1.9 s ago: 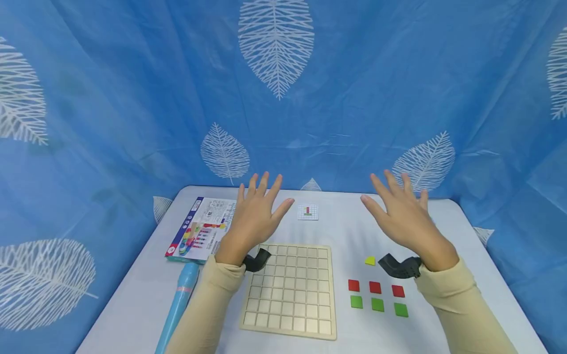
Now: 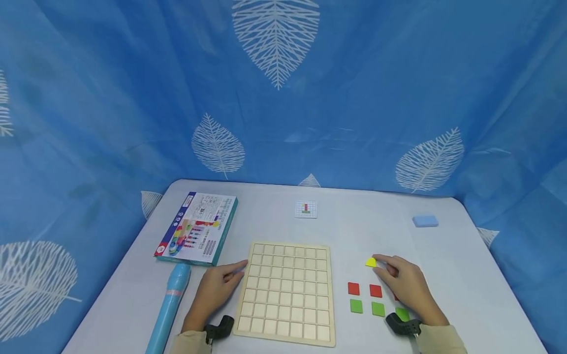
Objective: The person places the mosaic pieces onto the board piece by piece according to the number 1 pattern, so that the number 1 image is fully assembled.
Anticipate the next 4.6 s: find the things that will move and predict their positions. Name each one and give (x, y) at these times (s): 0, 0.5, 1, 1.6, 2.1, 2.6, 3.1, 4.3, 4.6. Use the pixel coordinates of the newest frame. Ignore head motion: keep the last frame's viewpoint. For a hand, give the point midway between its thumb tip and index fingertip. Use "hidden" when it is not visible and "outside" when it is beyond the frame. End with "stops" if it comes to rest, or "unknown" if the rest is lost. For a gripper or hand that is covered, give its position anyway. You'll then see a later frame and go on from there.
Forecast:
yellow triangular tile: (371, 263) (371, 262) (371, 264) (372, 265) (362, 259) (342, 254) (322, 252) (287, 254) (282, 256)
right hand: (378, 265) (377, 265) (376, 265) (379, 267) (368, 261) (349, 256) (327, 254) (291, 256) (285, 256)

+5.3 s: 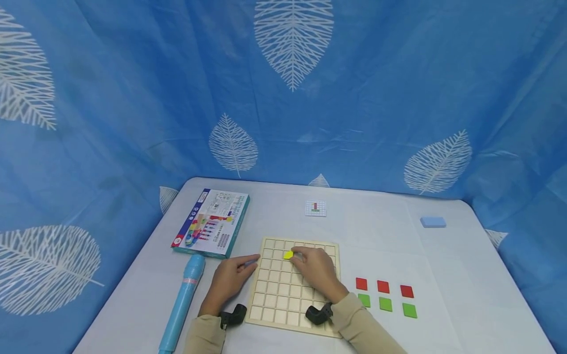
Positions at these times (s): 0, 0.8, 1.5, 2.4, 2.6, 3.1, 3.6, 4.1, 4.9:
right hand: (291, 255) (295, 253) (341, 265) (420, 292) (419, 292) (419, 293) (416, 295) (417, 294) (417, 288)

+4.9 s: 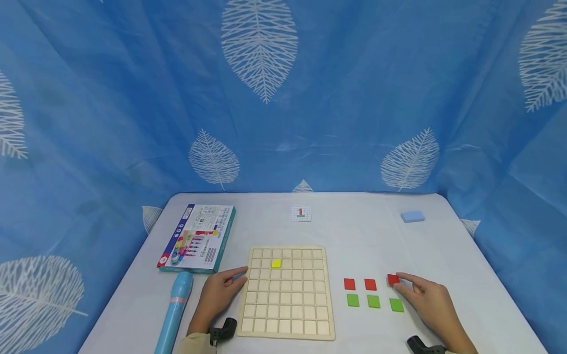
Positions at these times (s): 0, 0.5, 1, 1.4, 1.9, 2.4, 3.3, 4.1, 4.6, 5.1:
red square tile: (393, 280) (378, 275) (353, 268) (328, 264) (309, 262) (294, 263) (287, 262) stops
right hand: (399, 282) (383, 278) (357, 271) (331, 267) (312, 265) (296, 265) stops

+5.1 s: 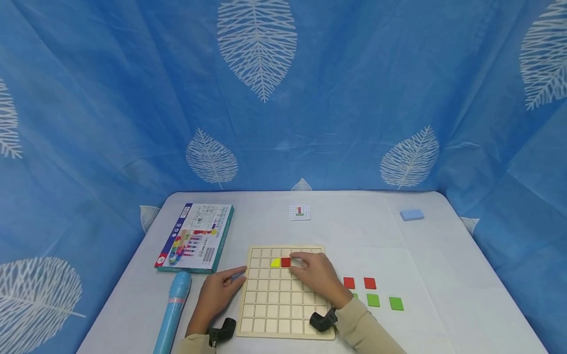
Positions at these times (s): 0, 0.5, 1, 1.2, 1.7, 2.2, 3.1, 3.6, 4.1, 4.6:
red square tile: (369, 283) (369, 283) (369, 283) (369, 283) (369, 283) (369, 283) (370, 282) (372, 278) (360, 278) (336, 280)
right hand: (291, 263) (337, 261) (385, 280) (382, 281) (379, 284) (376, 286) (376, 285) (377, 282) (366, 281) (341, 284)

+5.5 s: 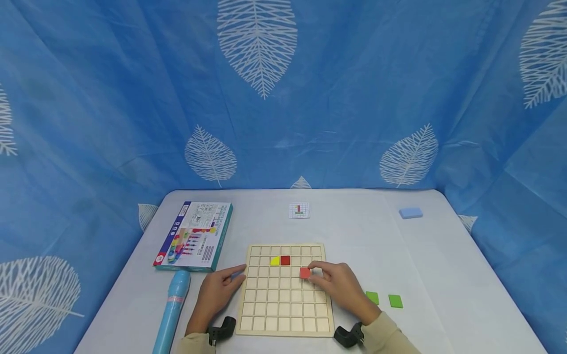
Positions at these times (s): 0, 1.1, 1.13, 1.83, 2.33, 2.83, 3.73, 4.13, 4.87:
red square tile: (306, 272) (287, 268) stops
right hand: (309, 276) (291, 271) (290, 271) (288, 273) (288, 273) (291, 271) (343, 272) (357, 275) (353, 282)

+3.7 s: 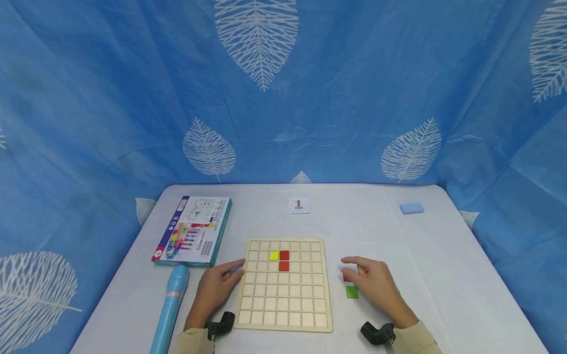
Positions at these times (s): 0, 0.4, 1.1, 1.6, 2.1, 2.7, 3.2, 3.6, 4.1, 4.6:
red square tile: (346, 277) (346, 277) (346, 277) (348, 276) (349, 274) (348, 270) (339, 270) (330, 275) (321, 274) (305, 273)
right hand: (343, 268) (357, 272) (353, 279) (353, 279) (354, 276) (354, 272) (345, 273) (335, 278) (325, 277) (309, 276)

